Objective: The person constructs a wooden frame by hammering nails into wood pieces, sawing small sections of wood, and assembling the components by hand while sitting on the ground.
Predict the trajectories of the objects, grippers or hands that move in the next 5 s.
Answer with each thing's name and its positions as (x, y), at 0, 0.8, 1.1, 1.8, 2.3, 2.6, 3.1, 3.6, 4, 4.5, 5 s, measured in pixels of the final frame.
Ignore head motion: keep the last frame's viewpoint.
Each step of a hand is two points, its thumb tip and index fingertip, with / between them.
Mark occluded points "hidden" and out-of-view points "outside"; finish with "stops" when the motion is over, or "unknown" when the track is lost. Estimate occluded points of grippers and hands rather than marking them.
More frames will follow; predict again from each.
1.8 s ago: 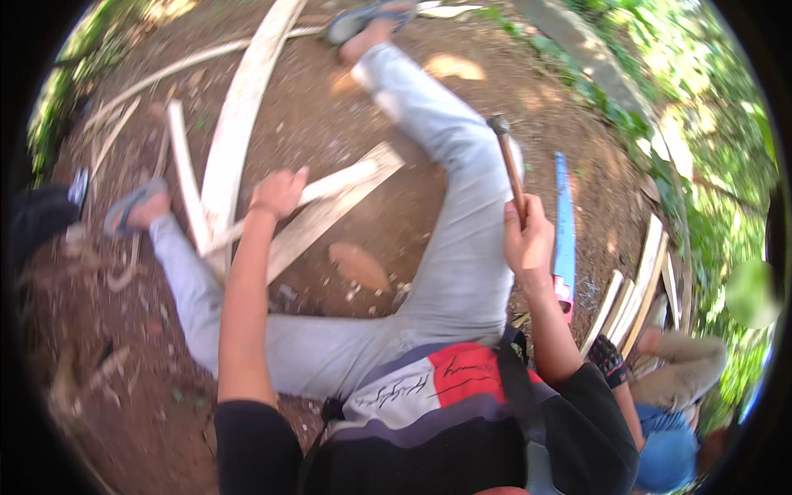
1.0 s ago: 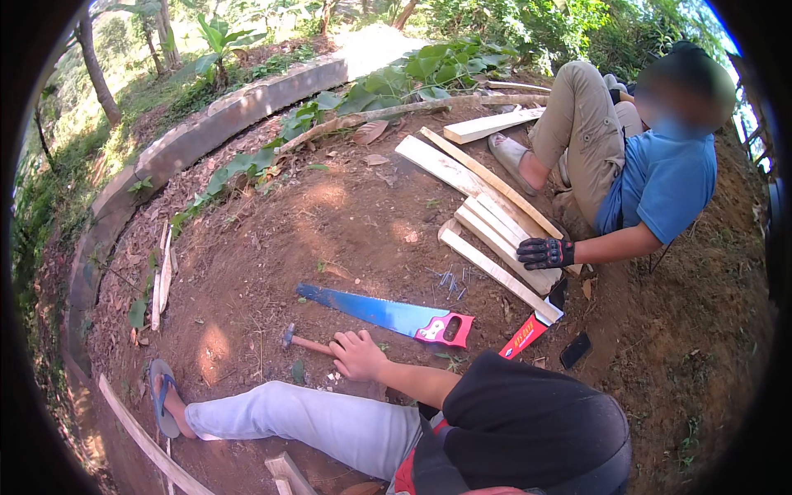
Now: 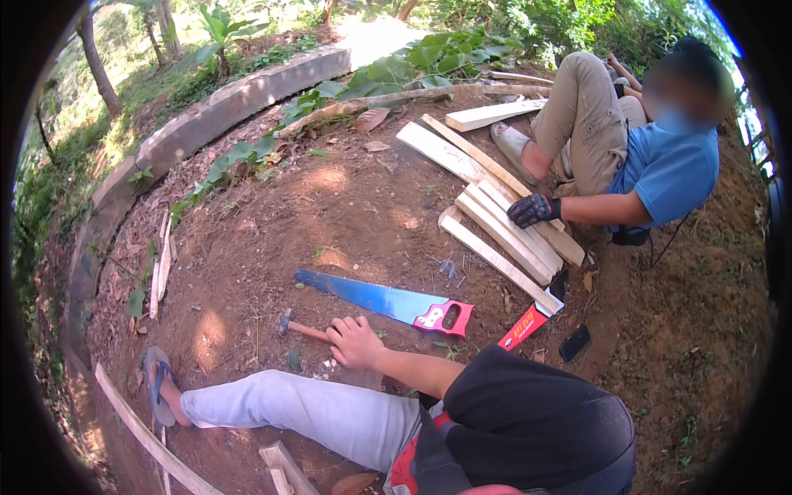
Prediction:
hammer with wooden handle: (308, 330) (308, 330) (309, 328) (309, 328) (309, 328) (309, 329) (311, 335) (306, 340) (299, 371) (369, 417) (369, 417)
blue hand saw with red handle: (389, 302) (389, 302) (389, 302) (389, 302) (389, 302) (389, 302) (389, 302) (389, 302) (389, 302) (365, 296) (387, 281)
L-shaped wooden frame piece: (280, 480) (278, 479) (277, 479) (279, 483) (279, 484) (280, 484) (276, 473) (291, 492) outside outside outside
left hand: outside outside outside outside outside outside (294, 490)/(290, 493) (270, 487)/(275, 489) outside outside outside

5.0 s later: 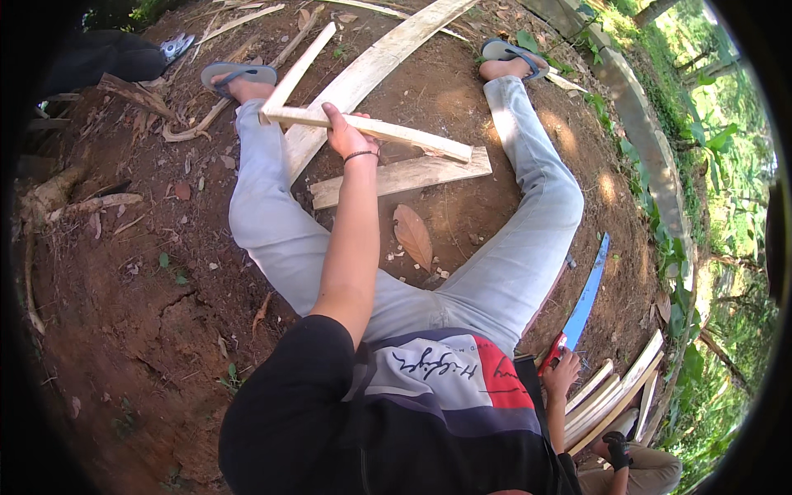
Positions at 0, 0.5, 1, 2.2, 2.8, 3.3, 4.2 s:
blue hand saw with red handle: (582, 312) (577, 318) (652, 260) (405, 209) (413, 240) (402, 208) (428, 251)
L-shaped wooden frame piece: (340, 121) (409, 64) outside (299, 155) (266, 164) (277, 169) (276, 136)
left hand: (321, 106)/(342, 112) (421, 62)/(437, 67) outside (337, 137)/(330, 138) (299, 141)/(309, 151) (309, 141)/(316, 151) (312, 123)/(330, 144)
right hand: (552, 370)/(568, 350) (534, 371)/(547, 360) (593, 318)/(598, 319) (434, 311)/(452, 307) (454, 358)/(468, 351) (447, 325)/(462, 319) (461, 346)/(472, 341)

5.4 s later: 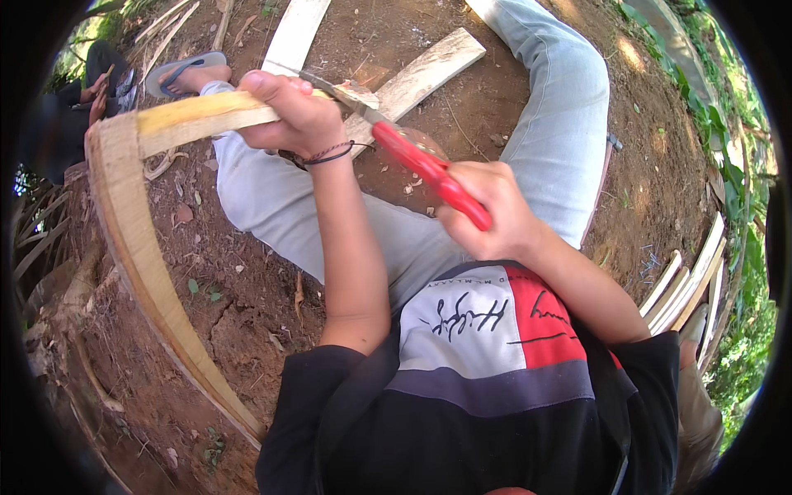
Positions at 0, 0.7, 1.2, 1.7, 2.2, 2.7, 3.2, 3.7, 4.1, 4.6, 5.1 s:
blue hand saw with red handle: (369, 116) (382, 126) (412, 139) (396, 147) (388, 123) (438, 137) (406, 165) (423, 153) (400, 127) (483, 41) (441, 76)
L-shaped wooden frame piece: (217, 114) (200, 123) (198, 102) (195, 122) (203, 77) (199, 77) (192, 114) (191, 85) (192, 93) (182, 101) (174, 130)
left hand: (241, 74)/(271, 85) (225, 84)/(261, 91) (228, 67)/(262, 82) (215, 79)/(242, 85) (238, 39)/(254, 56) (235, 48)/(262, 67) (217, 75)/(248, 85) (214, 58)/(232, 69) (210, 64)/(241, 78) (193, 82)/(220, 83) (148, 108)/(170, 115)
right hand: (465, 229)/(480, 222) (480, 230)/(489, 221) (492, 226)/(502, 215) (484, 233)/(489, 225) (492, 231)/(496, 224) (541, 209)/(538, 213) (491, 292)/(498, 286) (505, 249)/(516, 240) (482, 200)/(494, 202) (536, 148)/(544, 140) (397, 193)/(401, 144)

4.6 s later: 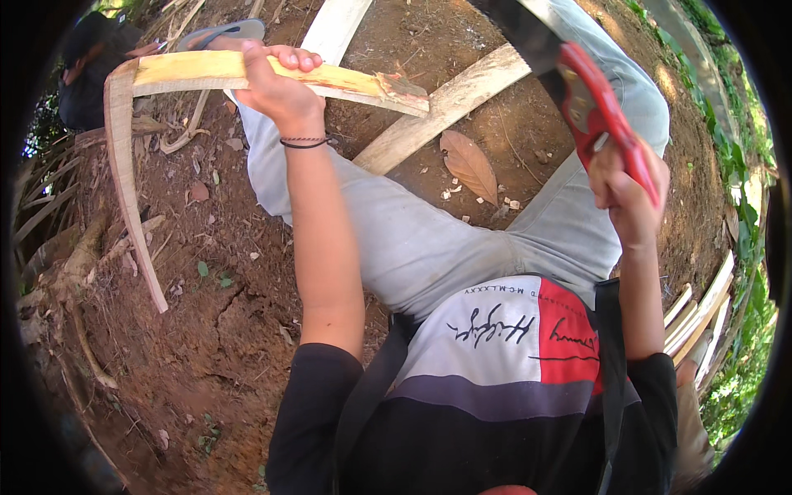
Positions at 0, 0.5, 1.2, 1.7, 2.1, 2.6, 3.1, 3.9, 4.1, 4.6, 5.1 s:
blue hand saw with red handle: (551, 56) (495, 83) (495, 83) (495, 83) (495, 83) (494, 76) (496, 87) (464, 203) (491, 222) (528, 224) (460, 141)
L-shaped wooden frame piece: (217, 69) (203, 101) (267, 123) (321, 116) (325, 113) (303, 85) (228, 88) (270, 177) (263, 169) (263, 108) (289, 106)
left hand: (232, 50)/(263, 55) (175, 74)/(200, 84) (246, 98)/(267, 113) (309, 82)/(324, 94) (311, 77)/(327, 88) (262, 26)/(282, 45) (283, 50)/(283, 66) (324, 126)/(345, 126) (309, 106)/(322, 115) (328, 69)/(333, 86) (362, 75)/(363, 92)
right hand: (599, 179)/(605, 171) (446, 200)/(455, 149) (430, 253)/(439, 232) (459, 255)/(453, 231) (446, 257)/(448, 232) (529, 163)/(532, 139) (510, 172)/(508, 163) (518, 340)/(540, 329) (544, 356)/(563, 345) (568, 325)/(580, 320) (527, 243)/(542, 241)

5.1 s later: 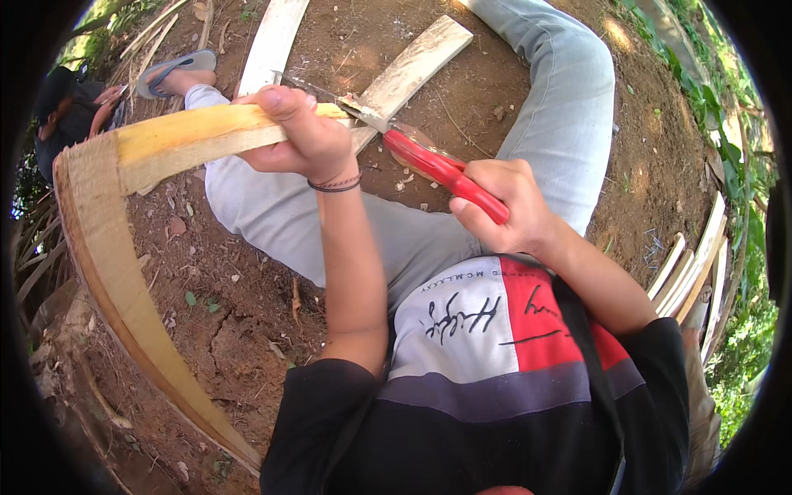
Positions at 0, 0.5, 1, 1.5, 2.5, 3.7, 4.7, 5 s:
blue hand saw with red handle: (386, 129) (454, 174) (388, 126) (453, 174) (429, 143) (407, 121) (424, 142) (476, 91)
L-shaped wooden frame piece: (210, 134) (195, 153) (204, 134) (193, 145) (199, 140) (192, 118) (173, 128) (123, 216)
left hand: (261, 91)/(275, 105) (231, 100)/(258, 110) (223, 98)/(248, 106) (199, 113)/(240, 115) (210, 100)/(243, 108) (179, 98)/(225, 102) (94, 175)/(120, 135) (62, 281)/(69, 232)
right hand: (473, 215)/(491, 211) (517, 255)/(530, 251) (467, 220)/(489, 214) (517, 272)/(534, 261) (507, 232)/(525, 226) (501, 224)/(512, 218) (542, 277)/(565, 257) (601, 165)/(581, 190)

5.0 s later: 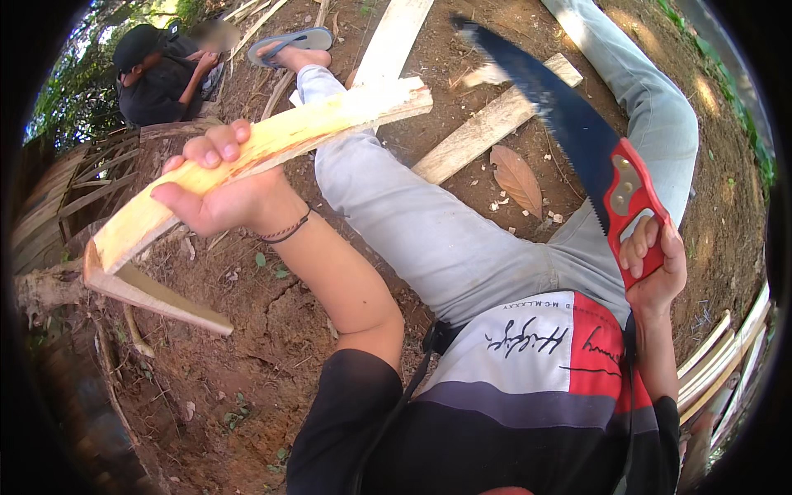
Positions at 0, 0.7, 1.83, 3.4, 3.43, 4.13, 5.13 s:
blue hand saw with red handle: (584, 139) hidden (726, 261) stops
L-shaped wooden frame piece: (235, 163) (184, 128) (237, 136) outside outside (219, 76) (307, 164)
left hand: (147, 203)/(170, 161) (173, 126)/(215, 99) (217, 151)/(267, 199) (276, 174)/(280, 129) (272, 168)/(278, 121) unknown
right hand: (673, 229)/(652, 248) (754, 207)/(750, 192) (520, 101)/(516, 18) outside outside (509, 67)/(515, 61) (661, 218)/(678, 207)

